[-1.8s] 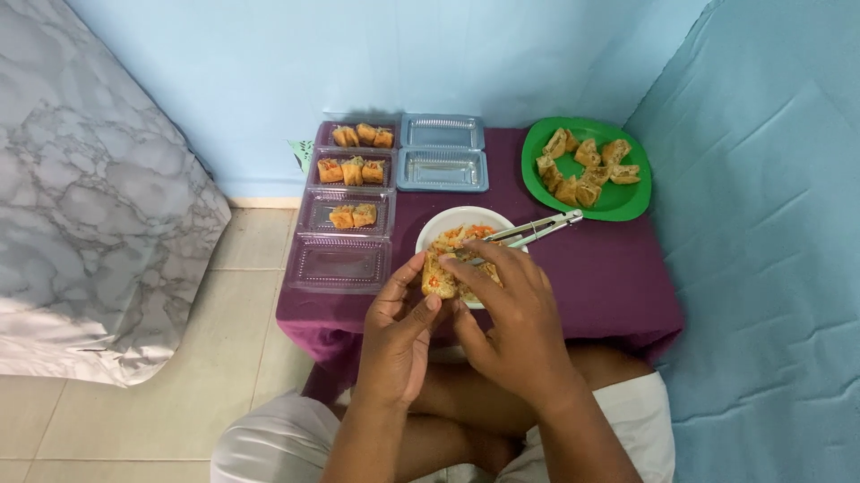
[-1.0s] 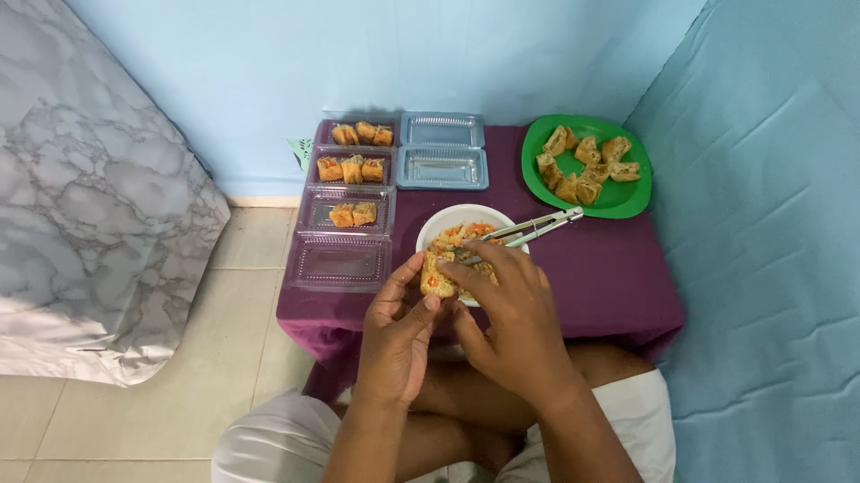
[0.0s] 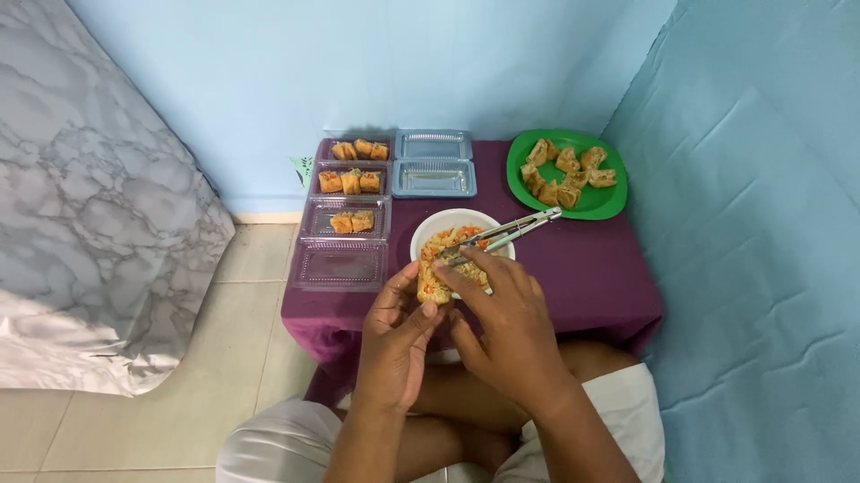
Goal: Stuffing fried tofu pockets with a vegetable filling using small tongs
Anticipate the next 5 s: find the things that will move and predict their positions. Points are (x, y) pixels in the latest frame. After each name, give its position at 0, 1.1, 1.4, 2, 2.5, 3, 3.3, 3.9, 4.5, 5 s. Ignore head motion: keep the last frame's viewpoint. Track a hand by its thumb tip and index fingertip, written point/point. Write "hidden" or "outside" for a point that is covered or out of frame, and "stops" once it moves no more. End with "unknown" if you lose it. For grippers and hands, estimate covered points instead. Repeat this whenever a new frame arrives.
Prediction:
stuffed fried tofu pocket: (433, 280) (441, 332) (449, 339) (442, 347) (429, 342) (422, 287) (427, 244) (430, 229) (442, 235) (444, 238)
left hand: (432, 309)/(421, 266) (437, 360)/(427, 300) (445, 368)/(434, 302) (432, 382)/(428, 319) (412, 372)/(417, 315) (407, 313)/(406, 266) (415, 258)/(410, 230) (424, 237)/(419, 220) (443, 265)/(423, 227) (444, 266)/(426, 230)
right hand: (451, 319)/(441, 268) (473, 394)/(443, 339) (482, 405)/(460, 358) (481, 432)/(467, 376) (461, 420)/(452, 366) (463, 324)/(492, 255) (471, 255)/(471, 215) (464, 249)/(468, 201) (469, 261)/(453, 227) (463, 269)/(446, 239)

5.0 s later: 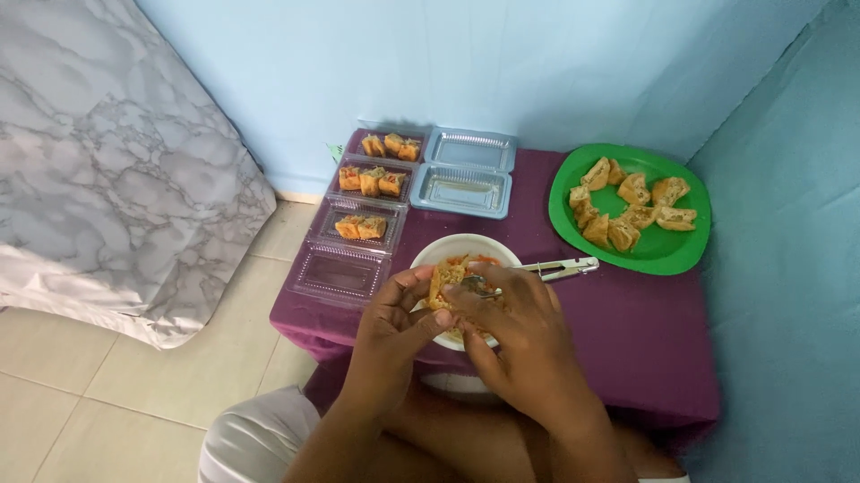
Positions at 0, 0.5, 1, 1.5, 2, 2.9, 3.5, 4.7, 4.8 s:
stuffed fried tofu pocket: (450, 287) (447, 291) (440, 290) (455, 305) (458, 303) (447, 297) (448, 303) (455, 315) (454, 316)
left hand: (445, 322)/(434, 270) (443, 324)/(434, 273) (434, 315)/(429, 271) (433, 311)/(442, 288) (454, 339)/(444, 283) (437, 333)/(422, 278) (436, 331)/(425, 280) (440, 335)/(438, 287) (436, 331)/(440, 287)
right hand: (466, 331)/(448, 294) (460, 329)/(448, 284) (462, 324)/(474, 259) (464, 335)/(481, 253) (466, 328)/(487, 261) (480, 324)/(500, 263) (479, 322)/(495, 266) (482, 323)/(501, 285) (484, 324)/(501, 285)

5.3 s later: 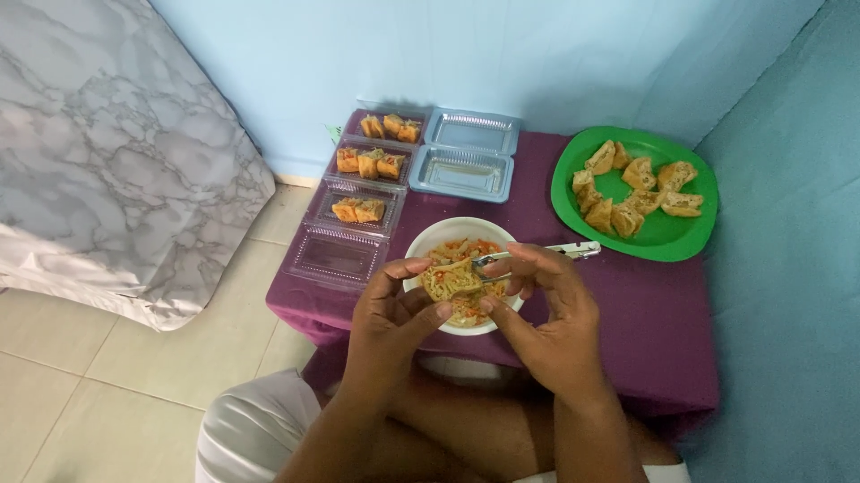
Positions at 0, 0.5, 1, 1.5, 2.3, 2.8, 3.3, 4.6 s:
left hand: (445, 316)/(427, 266) (455, 323)/(436, 273) (460, 321)/(441, 275) (455, 316)/(434, 267) (453, 309)/(443, 275) (455, 310)/(446, 268) (452, 311)/(438, 276) (457, 324)/(439, 262)
right hand: (486, 308)/(515, 247) (487, 300)/(513, 250) (490, 295)/(524, 256) (498, 301)/(510, 261) (496, 308)/(503, 280) (497, 312)/(503, 282) (496, 310)/(499, 275) (468, 330)/(479, 260)

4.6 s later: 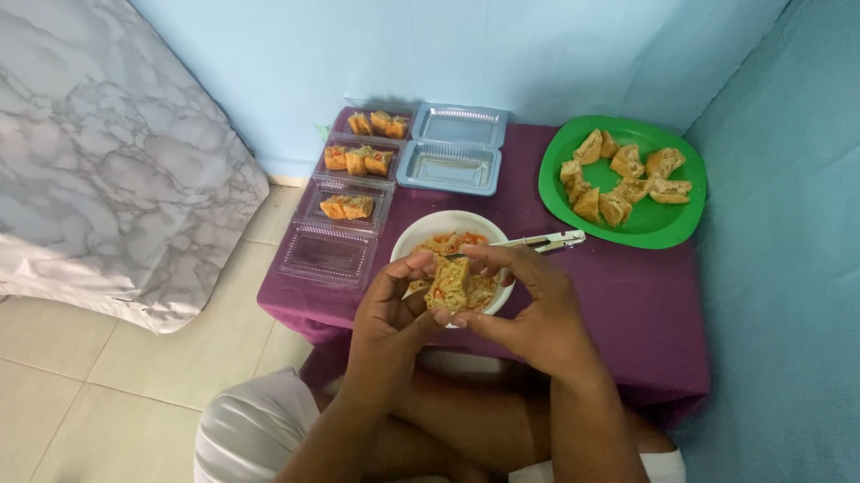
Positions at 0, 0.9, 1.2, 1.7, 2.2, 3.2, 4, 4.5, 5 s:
stuffed fried tofu pocket: (449, 286) (454, 284) (453, 288) (452, 290) (451, 293) (455, 297) stops
left hand: (446, 318)/(427, 257) (441, 289)/(435, 262) (447, 293)/(440, 270) (439, 296)/(438, 272) (430, 298)/(435, 272) (435, 300)/(441, 280) (439, 301)/(445, 280) stops
right hand: (458, 324)/(466, 254) (477, 293)/(463, 264) (471, 295)/(462, 267) (475, 297)/(461, 266) (482, 289)/(457, 275) (481, 288)/(465, 286) (488, 284)/(475, 290) (484, 291)/(474, 292) (483, 290)/(475, 287)

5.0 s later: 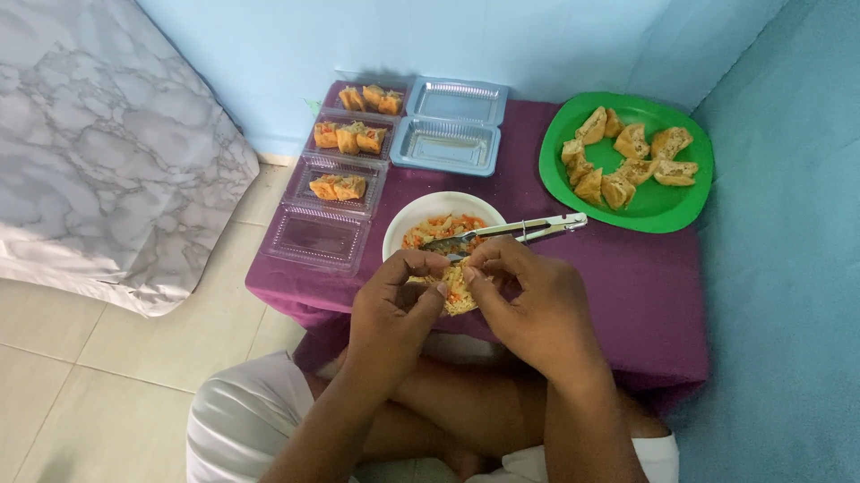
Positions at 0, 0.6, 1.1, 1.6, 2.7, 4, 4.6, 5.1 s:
stuffed fried tofu pocket: (456, 288) (451, 286) (453, 283) (453, 282) (451, 283) (455, 276) (444, 254) (451, 262)
left hand: (438, 291)/(444, 269) (435, 288)/(441, 267) (434, 286)/(439, 263) (434, 281)/(436, 261) (432, 281)/(437, 257) (426, 266)/(435, 243) (430, 270)/(415, 231) (457, 296)/(431, 239)
right hand: (482, 277)/(473, 273) (482, 273)/(464, 274) (483, 271)/(469, 267) (481, 273)/(456, 279) (482, 274)/(449, 284) (464, 306)/(469, 230) (457, 291)/(466, 226) (460, 285)/(466, 223)

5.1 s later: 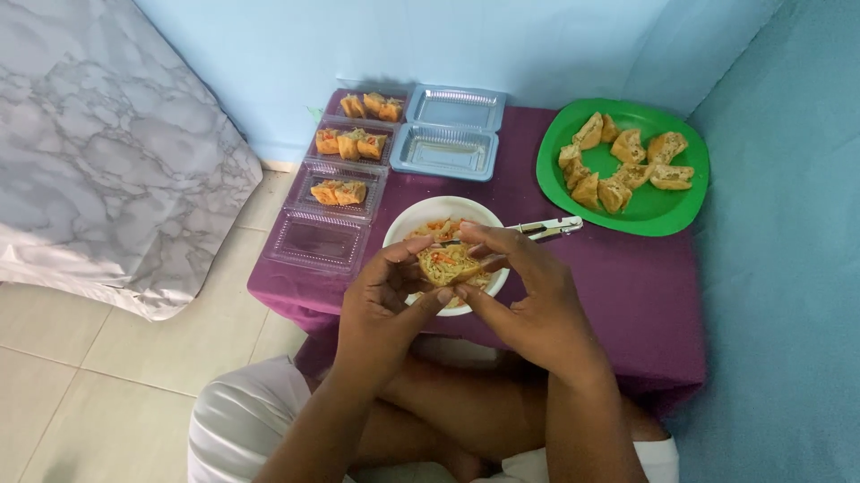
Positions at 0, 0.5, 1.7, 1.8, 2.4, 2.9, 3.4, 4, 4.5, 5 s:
right hand: (458, 288)/(463, 226) (455, 286)/(444, 252) (461, 293)/(436, 270) (461, 293)/(433, 272) (463, 295)/(438, 283) (457, 294)/(438, 260) (457, 299)/(440, 279) (466, 288)/(454, 267) stops

